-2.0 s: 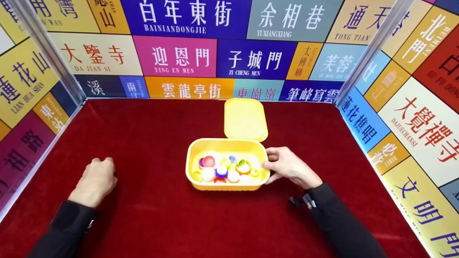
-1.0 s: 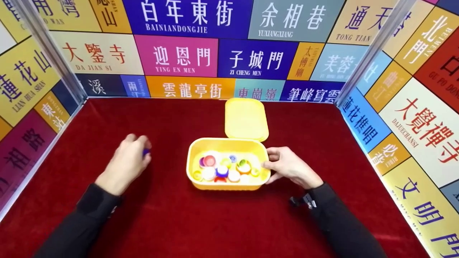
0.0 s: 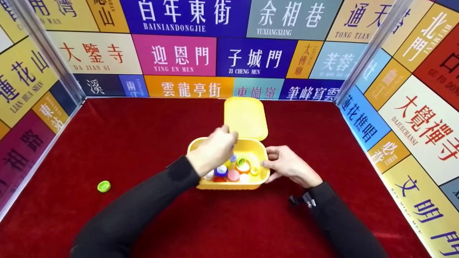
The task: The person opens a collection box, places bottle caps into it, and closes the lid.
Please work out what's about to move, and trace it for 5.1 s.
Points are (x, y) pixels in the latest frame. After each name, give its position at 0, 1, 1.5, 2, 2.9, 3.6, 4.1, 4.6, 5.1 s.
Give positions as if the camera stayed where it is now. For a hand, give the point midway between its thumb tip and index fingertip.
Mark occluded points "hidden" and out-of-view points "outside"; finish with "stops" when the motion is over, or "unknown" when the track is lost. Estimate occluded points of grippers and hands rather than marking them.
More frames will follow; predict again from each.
dark blue bottle cap: (211, 148) (251, 158) stops
green bottle cap: (104, 186) (104, 186) (104, 186) (104, 186) (104, 186) (107, 184) (109, 182) (113, 175) (147, 157)
left hand: (236, 141) (254, 145) (254, 147) (242, 142) (178, 142) (126, 170) (114, 178) (122, 172) (156, 154)

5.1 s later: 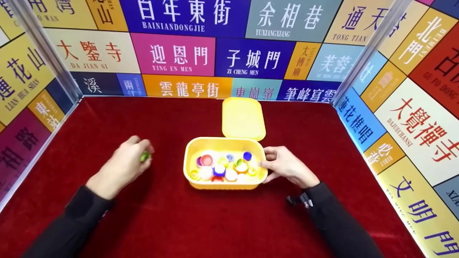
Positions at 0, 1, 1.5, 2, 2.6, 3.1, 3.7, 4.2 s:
green bottle cap: (145, 156) hidden hidden (240, 155) stops
left hand: (154, 153) (228, 144) (245, 142) (245, 143) (237, 144) (207, 138) (194, 155) (193, 151)

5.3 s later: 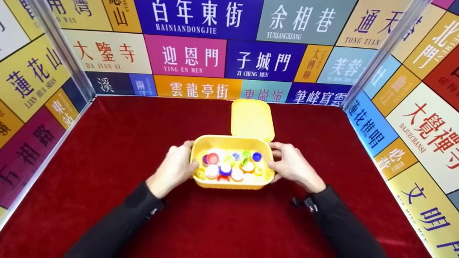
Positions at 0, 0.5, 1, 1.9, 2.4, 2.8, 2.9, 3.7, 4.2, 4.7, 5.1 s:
right hand: (271, 152) (269, 151) (267, 150) (270, 153) (270, 154) (269, 154) (270, 153) (272, 141) (276, 123) (270, 124) (267, 126)

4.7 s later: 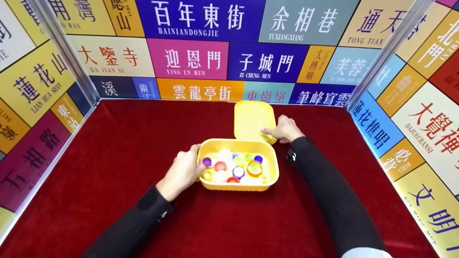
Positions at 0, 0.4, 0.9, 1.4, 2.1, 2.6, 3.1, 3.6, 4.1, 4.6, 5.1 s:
yellow plastic lid: (255, 122) (254, 122) (255, 121) (258, 116) (260, 111) (246, 118) (242, 119) (242, 114) (249, 134) (247, 135) (243, 143)
left hand: (208, 151) (207, 151) (208, 151) (208, 151) (206, 138) (223, 129) (225, 133) (218, 126) (223, 142) (220, 130) (210, 135)
right hand: (273, 126) (270, 128) (272, 129) (276, 119) (280, 119) (269, 129) (263, 136) (276, 122) (287, 124) (285, 128) (279, 133)

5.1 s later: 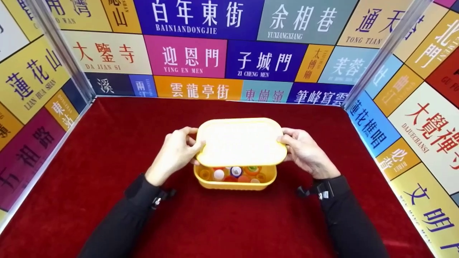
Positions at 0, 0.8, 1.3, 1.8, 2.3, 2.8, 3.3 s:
yellow plastic lid: (241, 142) (237, 154) (236, 158) stops
left hand: (208, 133) (206, 145) (205, 151) (205, 155) (206, 156) (215, 142) (228, 150)
right hand: (277, 132) (272, 150) (272, 155) (272, 159) (271, 159) (270, 141) (256, 149)

